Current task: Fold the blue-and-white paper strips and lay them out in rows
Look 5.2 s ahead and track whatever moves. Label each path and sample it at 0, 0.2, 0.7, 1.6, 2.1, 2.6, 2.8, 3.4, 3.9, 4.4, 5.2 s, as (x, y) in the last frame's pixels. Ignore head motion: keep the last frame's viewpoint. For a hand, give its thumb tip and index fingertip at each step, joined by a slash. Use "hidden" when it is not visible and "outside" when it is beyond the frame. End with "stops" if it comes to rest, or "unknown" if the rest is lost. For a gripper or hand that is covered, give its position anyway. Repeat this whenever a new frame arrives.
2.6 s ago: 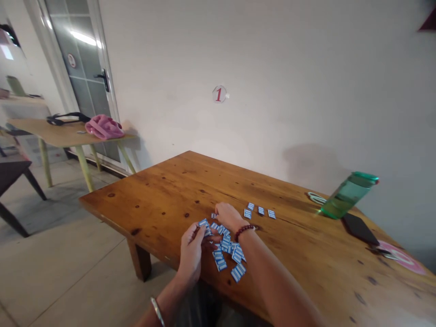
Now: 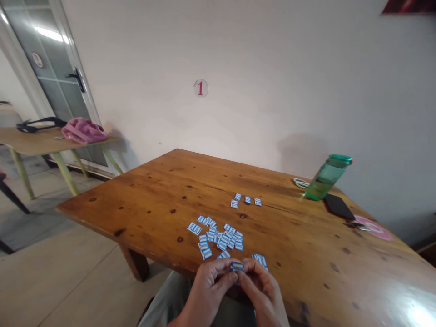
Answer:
small stack of blue-and-white paper strips: (236, 266) (233, 269) (195, 253) (190, 233) (197, 243) (209, 249) (211, 252) (215, 258) (215, 262) (216, 266) (194, 262)
blue-and-white paper strip: hidden hidden hidden (199, 218) (217, 258) (220, 250) (220, 252) hidden hidden hidden hidden
left hand: (243, 273)/(249, 271) (241, 277)/(248, 277) (199, 254)/(201, 252) (193, 233)/(194, 234) (203, 239)/(200, 242) (218, 252)/(216, 252) (219, 254)/(217, 254) (216, 251)/(217, 263) (218, 255)/(217, 268) (217, 257)/(219, 270) (198, 259)/(197, 263)
right hand: (239, 271)/(239, 276) (236, 272)/(239, 280) (220, 232)/(217, 236) (204, 218)/(200, 219) (217, 251)/(222, 255) (214, 257)/(224, 269) (217, 256)/(223, 265) (220, 257)/(221, 265) (218, 259)/(220, 268) (219, 263)/(223, 271) (216, 221)/(215, 223)

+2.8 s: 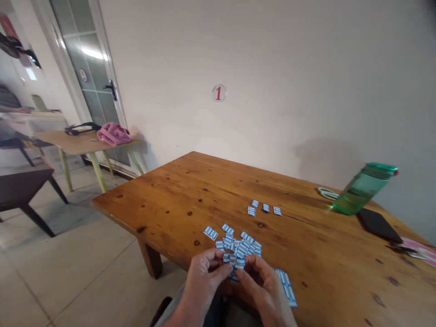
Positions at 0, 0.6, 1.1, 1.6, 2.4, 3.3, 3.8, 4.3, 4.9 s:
small stack of blue-and-white paper strips: (230, 260) (234, 267) (234, 271) (236, 276) (212, 268) (210, 265) (212, 255) (230, 266) (232, 263)
blue-and-white paper strip: (228, 230) (228, 230) (228, 230) (228, 230) (228, 230) (225, 226) (234, 244) hidden hidden
left hand: (239, 263)/(236, 263) (236, 260)/(236, 272) (239, 265)/(236, 278) (237, 267)/(239, 281) (217, 265)/(215, 269) (214, 263)/(212, 267) (215, 253)/(213, 255) (233, 263)/(232, 267) (240, 270)/(240, 271)
right hand: (237, 265)/(242, 276) (240, 267)/(240, 275) (238, 269)/(238, 278) (239, 273)/(242, 282) (233, 227)/(232, 229) (234, 226)/(227, 226) (237, 246)/(239, 241) (236, 265)/(237, 274) (236, 265)/(238, 268)

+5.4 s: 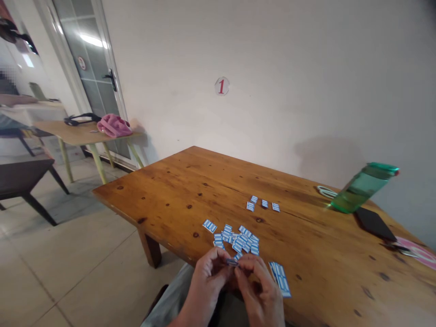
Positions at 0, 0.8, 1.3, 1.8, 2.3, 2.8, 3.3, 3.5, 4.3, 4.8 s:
small stack of blue-and-white paper strips: (232, 263) (275, 244) (262, 228) (258, 231) (256, 231) (256, 231) (256, 231) (258, 230) (260, 230) (263, 234)
left hand: (240, 265)/(230, 266) (259, 277)/(261, 246) (250, 241)/(250, 222) (249, 244)/(251, 223) (248, 243)/(251, 223) (249, 243)/(250, 223) (248, 242)/(251, 223) (247, 235)/(249, 220) (256, 231)/(257, 233) (257, 230)/(259, 234)
right hand: (237, 268)/(234, 273) (277, 243)/(275, 247) (266, 228)/(262, 231) (265, 232)/(261, 234) (263, 233)/(259, 235) (262, 233)/(258, 234) (263, 233)/(258, 235) (264, 232)/(260, 234) (263, 234)/(257, 233) (278, 237)/(268, 228)

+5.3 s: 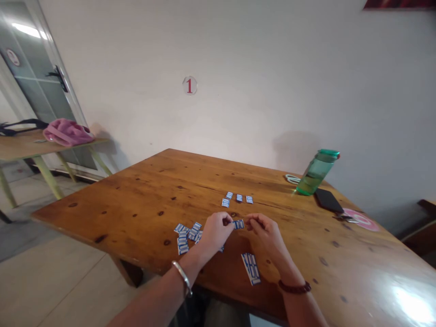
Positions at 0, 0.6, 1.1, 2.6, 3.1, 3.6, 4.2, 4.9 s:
small stack of blue-and-white paper strips: (238, 224) (235, 251) (228, 264) hidden (237, 206) stops
left hand: (230, 225)/(233, 227) (228, 250)/(230, 252) (228, 264)/(223, 266) (176, 223)/(177, 225) (177, 223)/(178, 227) (175, 222)/(177, 224) (212, 204)/(213, 195) (219, 214)/(221, 201)
right hand: (250, 220)/(245, 221) (231, 252)/(235, 259) (230, 267)/(230, 272) unknown

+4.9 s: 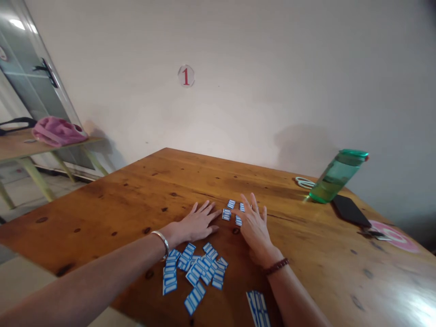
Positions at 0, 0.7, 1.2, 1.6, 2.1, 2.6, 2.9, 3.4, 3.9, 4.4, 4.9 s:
right hand: (245, 219)/(230, 212) (246, 220)/(232, 216) (246, 220)/(231, 215) (247, 220)/(231, 216) (248, 220)/(232, 215) (250, 221)/(231, 211) (249, 220)/(231, 210) (249, 221)/(231, 210) (260, 214)/(251, 203) (271, 224)/(260, 216) (210, 318)/(203, 290)

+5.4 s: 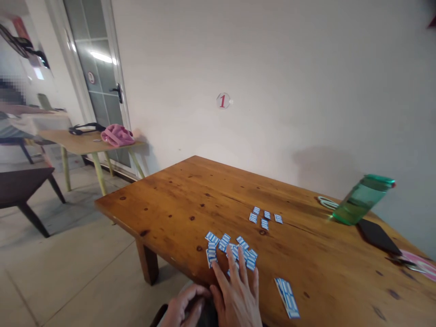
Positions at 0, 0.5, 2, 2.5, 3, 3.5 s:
blue-and-white paper strip: (211, 258) (210, 274) (206, 286) stops
blue-and-white paper strip: hidden hidden (228, 249) (223, 253) (217, 258) (217, 258)
left hand: (208, 297)/(213, 303) (212, 289)/(213, 303) (205, 275)/(212, 276) (200, 270)/(212, 275) (203, 272)/(214, 275) (210, 281)/(210, 280)
right hand: (220, 280)/(212, 262) (219, 290)/(210, 273) (231, 252)/(229, 247) (234, 248)/(229, 254) (230, 242)/(225, 251) (237, 255)/(234, 257)

